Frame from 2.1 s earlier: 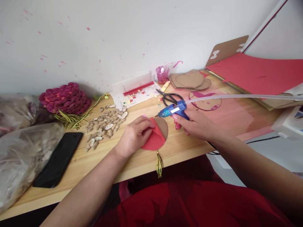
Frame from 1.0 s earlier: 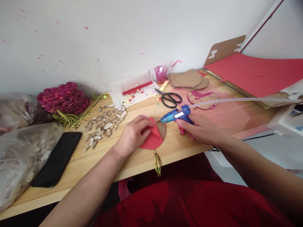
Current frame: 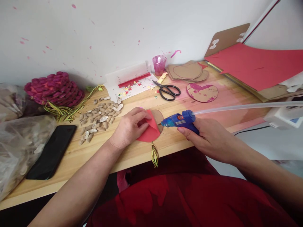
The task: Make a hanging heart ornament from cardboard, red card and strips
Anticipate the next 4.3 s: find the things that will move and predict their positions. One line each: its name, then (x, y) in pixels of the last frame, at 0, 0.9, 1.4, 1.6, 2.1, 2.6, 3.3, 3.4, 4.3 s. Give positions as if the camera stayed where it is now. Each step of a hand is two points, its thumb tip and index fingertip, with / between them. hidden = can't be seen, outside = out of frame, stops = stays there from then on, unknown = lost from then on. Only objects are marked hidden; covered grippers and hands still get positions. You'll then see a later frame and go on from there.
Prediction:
blue hot glue gun: (182, 120) (186, 126) (192, 123) (196, 119) (185, 105) (179, 103) stops
left hand: (146, 121)/(151, 120) (147, 122)/(152, 120) (149, 124)/(150, 107) (149, 126)/(154, 118) (154, 129)/(159, 116) (156, 140)/(163, 123) (159, 160)/(173, 148) (158, 155)/(170, 141) (158, 131)/(158, 115)
right hand: (179, 127)/(189, 134) (183, 133)/(193, 140) (189, 129)/(197, 143) (194, 123)/(193, 136) (181, 107)/(177, 116) (174, 105)/(170, 105) stops

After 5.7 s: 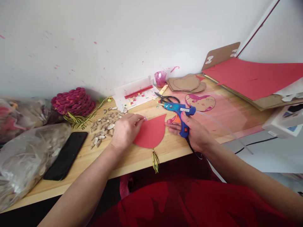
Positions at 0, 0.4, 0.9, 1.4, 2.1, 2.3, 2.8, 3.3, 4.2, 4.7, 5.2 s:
blue hot glue gun: (182, 110) (180, 107) (181, 109) (171, 114) (172, 114) (173, 114) (175, 115) (178, 116) (182, 122) (183, 125) (184, 129)
left hand: (142, 119)/(144, 118) (153, 126)/(162, 120) (153, 125)/(158, 124) (153, 127)/(157, 127) (152, 126)/(156, 125) (152, 126)/(156, 126) (153, 126)/(156, 126) (154, 125)/(156, 127) (154, 125)/(155, 126) stops
right hand: (178, 111)/(174, 114) (179, 108)/(171, 111) (175, 113)/(175, 119) (169, 119)/(177, 126) (170, 120)/(176, 125) (171, 120)/(177, 126) (173, 121)/(180, 126) (176, 123)/(185, 129) (179, 127)/(187, 133) (182, 131)/(188, 137) (182, 135)/(190, 142)

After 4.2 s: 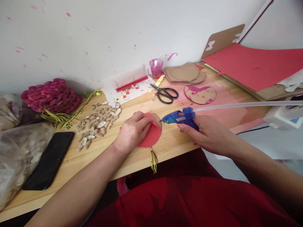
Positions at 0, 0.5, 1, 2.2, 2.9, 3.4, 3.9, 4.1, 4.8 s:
blue hot glue gun: (182, 117) (184, 121) (184, 125) (187, 114) (196, 106) (194, 109) (194, 108) (194, 109) (197, 108)
left hand: (150, 121)/(152, 122) (148, 121)/(152, 121) (148, 121)/(152, 120) (151, 130)/(156, 123) (157, 136)/(161, 120) (157, 135)/(165, 120) (161, 134)/(161, 117) (160, 134)/(166, 121) (160, 129)/(158, 114)
right hand: (179, 123)/(188, 130) (182, 128)/(189, 134) (182, 132)/(192, 139) (183, 121)/(184, 129) (190, 109)/(185, 119) (190, 113)/(184, 123) (190, 114)/(185, 123) (190, 114)/(184, 123) (193, 114)/(186, 122)

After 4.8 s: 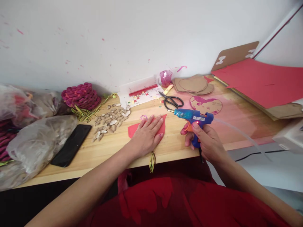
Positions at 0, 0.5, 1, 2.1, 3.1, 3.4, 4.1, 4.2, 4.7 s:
blue hot glue gun: (196, 118) (195, 117) (198, 116) (161, 103) (170, 122) (179, 115) (176, 115) (177, 114) (178, 117)
cardboard heart ornament with red card and tassel: (150, 131) (149, 130) (149, 132) (149, 133) (150, 134) (153, 133) (150, 139) (151, 139) (150, 141)
left hand: (162, 133)/(162, 120) (163, 141)/(173, 130) (167, 143)/(170, 127) (138, 148)/(146, 135) (136, 145)/(133, 129) (137, 136)/(135, 123) (138, 130)/(138, 121) (144, 129)/(143, 118) (141, 130)/(148, 131)
right hand: (191, 122)/(186, 129) (191, 122)/(187, 128) (195, 121)/(190, 126) (159, 105)/(157, 106) (169, 126)/(164, 132) (177, 118)/(170, 120) (173, 119)/(167, 119) (173, 117)/(167, 118) (175, 121)/(168, 123)

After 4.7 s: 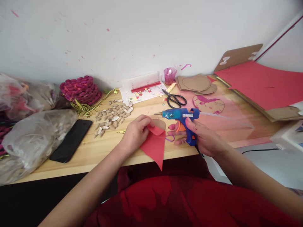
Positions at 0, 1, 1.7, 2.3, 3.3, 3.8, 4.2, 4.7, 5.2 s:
blue hot glue gun: (184, 116) (161, 117) (154, 118) (154, 119) (166, 121) (176, 123) (180, 125) (187, 121) (189, 119)
left hand: (145, 127)/(153, 128) (144, 146)/(151, 141) (147, 148)/(151, 143) (147, 148)/(151, 143) (147, 147)/(150, 143) (145, 147)/(150, 141) (148, 143)/(143, 132) (155, 146)/(153, 130) (167, 153)/(161, 131)
right hand: (181, 119)/(173, 121) (160, 123)/(164, 129) (154, 124)/(165, 129) (154, 125)/(164, 129) (167, 127)/(177, 132) (176, 128)/(182, 134) (181, 131)/(188, 136) (187, 128)/(196, 134) (187, 122)/(185, 132)

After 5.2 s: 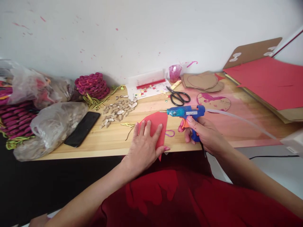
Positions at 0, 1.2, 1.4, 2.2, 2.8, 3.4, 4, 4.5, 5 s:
blue hot glue gun: (189, 113) (172, 117) (172, 118) (176, 121) (176, 115) (185, 109) (180, 104) (177, 102) (178, 101)
left hand: (167, 147)/(162, 126) (149, 137)/(149, 124) (148, 137)/(148, 123) (144, 130)/(146, 120) (149, 132)/(150, 120) (150, 135)/(157, 126) (149, 132)/(152, 120) (156, 132)/(162, 127) (155, 132)/(156, 119)
right hand: (186, 116)/(184, 127) (169, 118)/(165, 126) (170, 120)/(165, 127) (174, 123)/(168, 127) (173, 116)/(169, 119) (180, 111)/(177, 113) (177, 104)/(172, 107) (174, 103)/(170, 105) (174, 101)/(170, 104)

